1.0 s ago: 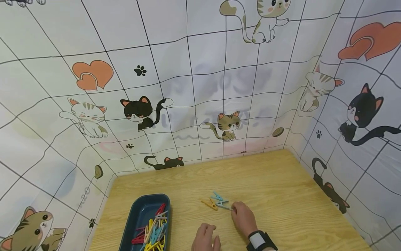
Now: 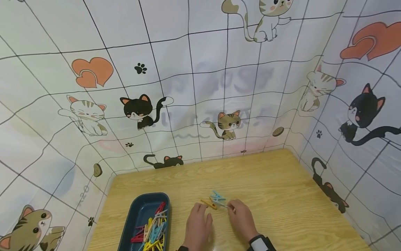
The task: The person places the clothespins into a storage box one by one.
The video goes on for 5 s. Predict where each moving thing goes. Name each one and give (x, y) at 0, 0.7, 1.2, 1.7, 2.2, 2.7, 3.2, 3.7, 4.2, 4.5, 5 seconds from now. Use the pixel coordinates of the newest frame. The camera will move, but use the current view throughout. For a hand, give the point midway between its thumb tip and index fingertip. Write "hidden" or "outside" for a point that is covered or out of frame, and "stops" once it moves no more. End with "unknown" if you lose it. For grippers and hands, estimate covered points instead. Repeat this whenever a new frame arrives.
pale gray-blue clothespin: (220, 204) (201, 208) (200, 211) (184, 211) (161, 213) (157, 217) (158, 217) stops
left hand: (211, 211) (201, 208) (201, 213) (186, 214) (163, 217) (154, 225) (156, 222) (178, 216) (204, 220) (211, 223) (215, 225)
right hand: (230, 208) (216, 214) (214, 215) (204, 216) (192, 225) (192, 227) (195, 226) (207, 216) (219, 207) (222, 206) (227, 201)

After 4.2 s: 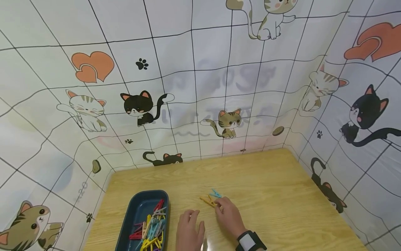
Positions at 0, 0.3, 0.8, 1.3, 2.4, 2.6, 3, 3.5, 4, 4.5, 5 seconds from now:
bright blue clothespin: (216, 194) (216, 194) (216, 194) (216, 194) (218, 197) (216, 201) (211, 214) (209, 216) (202, 216) (172, 209) (151, 213)
left hand: (203, 218) (210, 221) (215, 223) (217, 228) (208, 219) (205, 215) (205, 214) (207, 219) (200, 219) (172, 214) (150, 219)
right hand: (218, 205) (222, 205) (226, 200) (225, 198) (225, 202) (223, 207) (219, 218) (216, 221) (212, 219) (201, 220) (192, 227)

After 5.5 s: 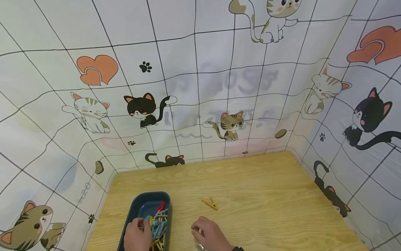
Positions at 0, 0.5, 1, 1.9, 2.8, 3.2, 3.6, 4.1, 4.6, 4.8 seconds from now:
orange-yellow clothespin: (211, 204) (211, 204) (211, 204) (211, 204) (215, 202) (217, 204) (211, 212) (208, 220) stops
left hand: (147, 223) (168, 215) (193, 224) (202, 229) (201, 227) (201, 223) (200, 218) (203, 220) (203, 223) (203, 224)
right hand: (194, 231) (206, 216) (218, 207) (218, 209) (222, 208) (224, 210) (219, 216) (215, 222) stops

